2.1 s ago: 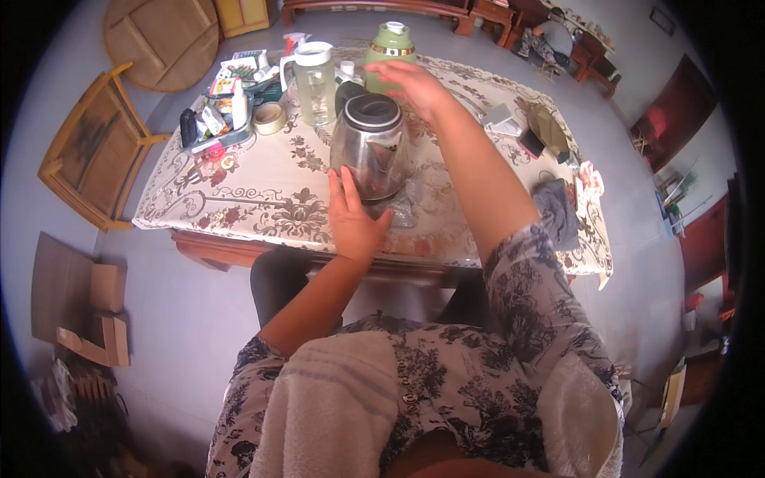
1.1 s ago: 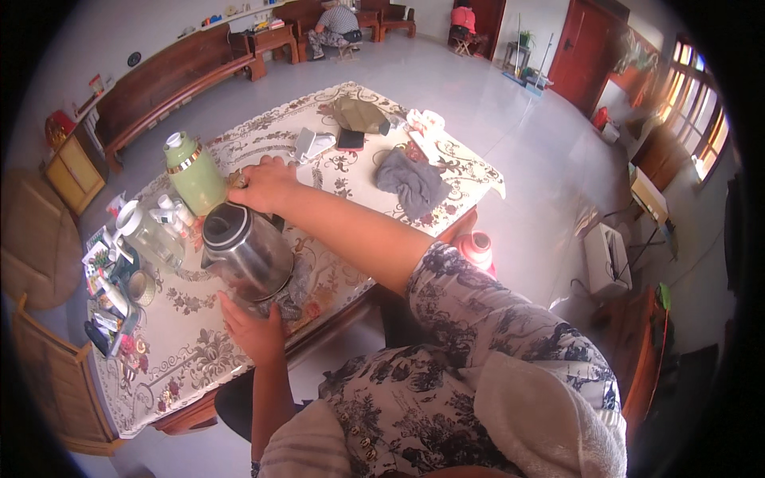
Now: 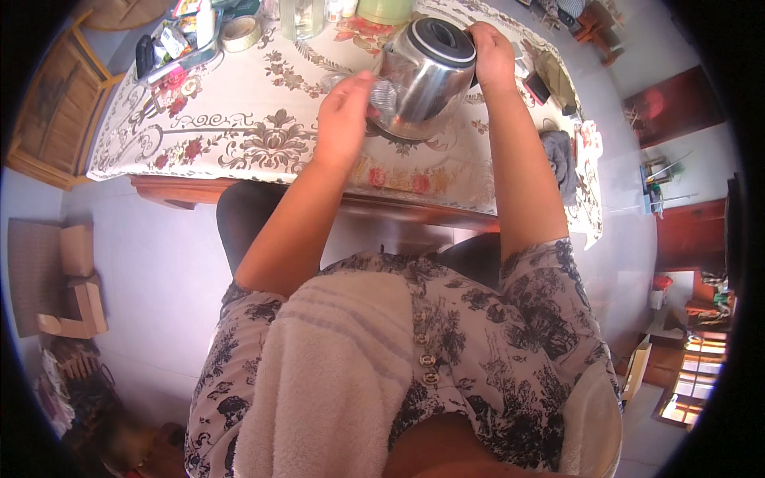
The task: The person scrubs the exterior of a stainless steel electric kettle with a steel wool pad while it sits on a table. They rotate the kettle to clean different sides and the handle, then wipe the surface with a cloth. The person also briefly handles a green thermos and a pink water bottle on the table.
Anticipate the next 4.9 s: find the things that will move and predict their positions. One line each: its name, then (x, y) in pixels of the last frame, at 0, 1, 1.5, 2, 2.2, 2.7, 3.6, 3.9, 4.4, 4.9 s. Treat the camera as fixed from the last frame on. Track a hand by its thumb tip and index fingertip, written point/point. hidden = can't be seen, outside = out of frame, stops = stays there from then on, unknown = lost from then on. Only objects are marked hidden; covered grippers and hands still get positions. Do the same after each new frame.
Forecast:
silver mesh scouring pad: (373, 93) (381, 97) (393, 91) (381, 86) (389, 78) (369, 71) (372, 76) stops
left hand: (378, 77)/(379, 83) (378, 79)/(371, 77) (399, 65)/(389, 63) (386, 72)/(373, 59) (402, 65)/(381, 46) (379, 71)/(378, 48) (383, 90)/(393, 40) (386, 96)/(386, 57) (383, 92)/(384, 53) (391, 88)/(386, 49)

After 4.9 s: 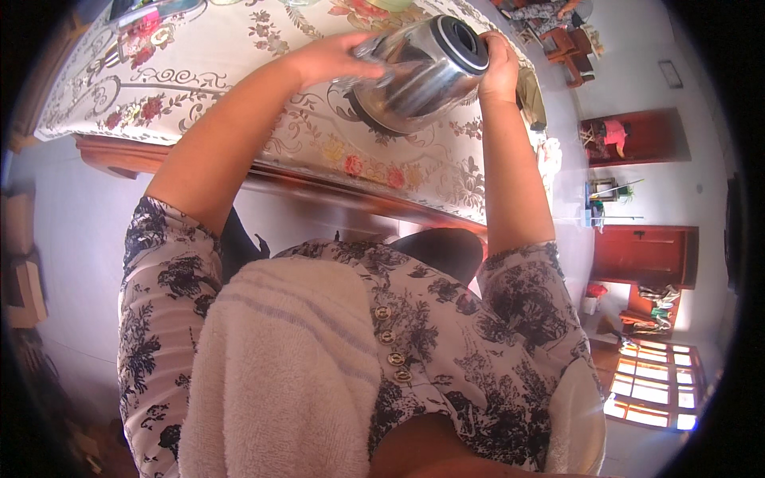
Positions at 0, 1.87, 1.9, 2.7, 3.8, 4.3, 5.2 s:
stainless steel electric kettle: (420, 74) (408, 74) (412, 74) (408, 71) stops
silver mesh scouring pad: (362, 61) (346, 71) (348, 69) (347, 71) (341, 69) (336, 64) (307, 33)
left hand: (384, 75)/(384, 35) (362, 70)/(363, 39) (361, 69)/(362, 39) (366, 64)/(364, 40) (358, 58)/(355, 38) (349, 53)/(349, 41) (311, 36)/(294, 24)
right hand: (492, 37)/(476, 40) (471, 37)/(456, 37) (474, 36)/(458, 36) (471, 35)/(457, 36) (478, 40)/(463, 39) (480, 38)/(466, 40) (492, 41)/(479, 41)

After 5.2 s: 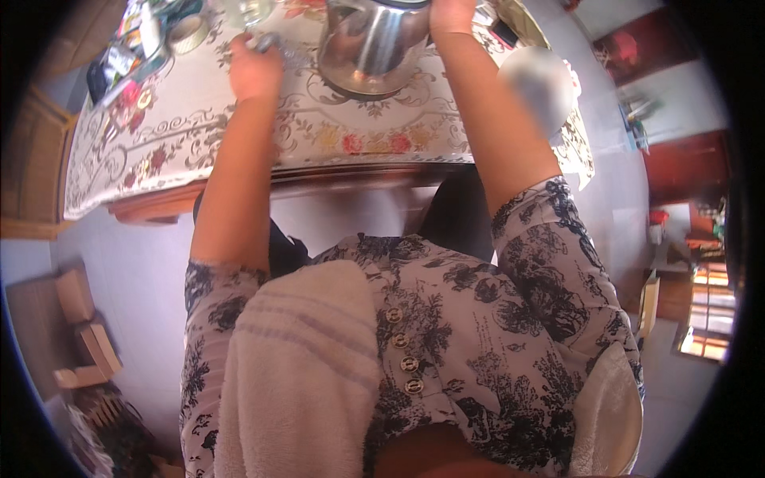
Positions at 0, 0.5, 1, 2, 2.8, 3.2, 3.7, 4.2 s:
silver mesh scouring pad: (268, 45) (334, 50) (328, 74) (331, 44) (337, 35) (336, 38) (332, 43) (340, 30)
left hand: (272, 46)/(253, 43) (327, 38)/(321, 38) (329, 38)/(334, 37) (331, 12)/outside (347, 12)/outside (344, 14)/outside (326, 18)/(320, 7) (352, 17)/outside

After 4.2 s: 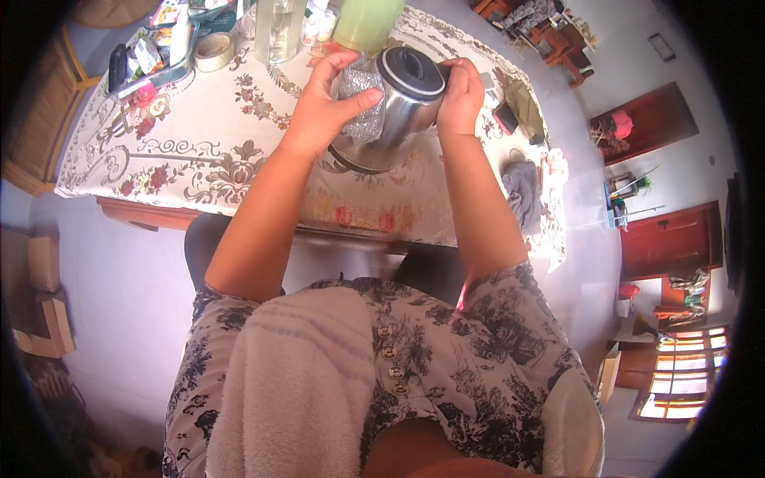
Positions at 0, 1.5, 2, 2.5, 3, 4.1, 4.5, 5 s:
silver mesh scouring pad: (362, 103) (354, 98) (335, 114) (332, 111) (338, 111) (342, 111) (328, 119) (325, 101)
left hand: (377, 94)/(357, 56) (371, 84)/(368, 58) (353, 96)/(355, 76) (354, 102)/(362, 58) (360, 102)/(365, 60) (358, 98)/(355, 63) (344, 102)/(349, 77) (323, 88)/(311, 88)

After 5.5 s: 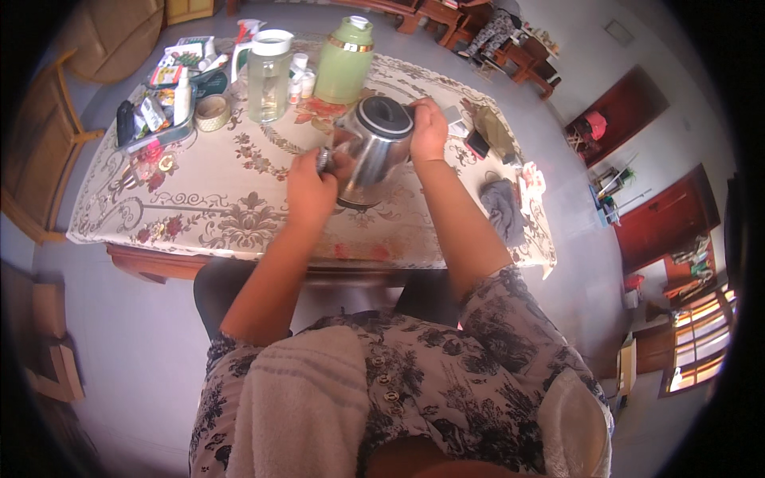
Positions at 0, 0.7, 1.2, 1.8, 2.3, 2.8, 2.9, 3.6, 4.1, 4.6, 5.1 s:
stainless steel electric kettle: (372, 149) (368, 138) (369, 144) (359, 143) (360, 147) (364, 148) (363, 145) (365, 146) (360, 145) (362, 145) (355, 141)
silver mesh scouring pad: (324, 161) (343, 135) (346, 140) (358, 141) (366, 118) (334, 182) (339, 177) (361, 190) (353, 195) (360, 191) (350, 199)
left hand: (326, 170)/(319, 149) (356, 170)/(353, 136) (374, 179)/(358, 132) (409, 180)/(371, 136) (413, 155)/(386, 114) (331, 189)/(320, 162) (341, 178)/(329, 159) (361, 195)/(356, 194) (356, 179)/(341, 179) (360, 168)/(345, 173) (351, 176)/(335, 182)
right hand: (421, 104)/(411, 105) (422, 104)/(415, 110) (416, 115)/(411, 130) (400, 116)/(395, 132) (408, 117)/(401, 127) (402, 118)/(395, 135) (401, 119)/(394, 133) (401, 121)/(394, 134) (391, 117)/(385, 129) (391, 117)/(387, 131) (384, 116)/(382, 130)

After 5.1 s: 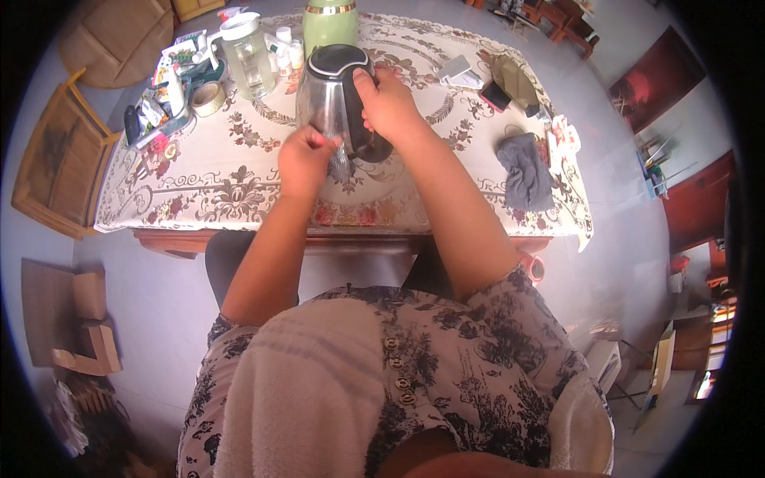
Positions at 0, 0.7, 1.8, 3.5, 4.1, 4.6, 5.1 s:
silver mesh scouring pad: (339, 161) (348, 136) (340, 105) (314, 87) (337, 78) (335, 64) (332, 66)
left hand: (338, 137)/(322, 145) (341, 116)/(329, 126) (337, 79)/(320, 91) (320, 85)/(299, 68) (331, 85)/(307, 65) (351, 84)/(314, 54) (337, 77)/(306, 61)
right hand: (358, 71)/(369, 87) (360, 71)/(373, 84) (358, 69)/(366, 85) (366, 69)/(372, 86) (367, 70)/(379, 74) (368, 68)/(372, 85) (368, 68)/(373, 85)

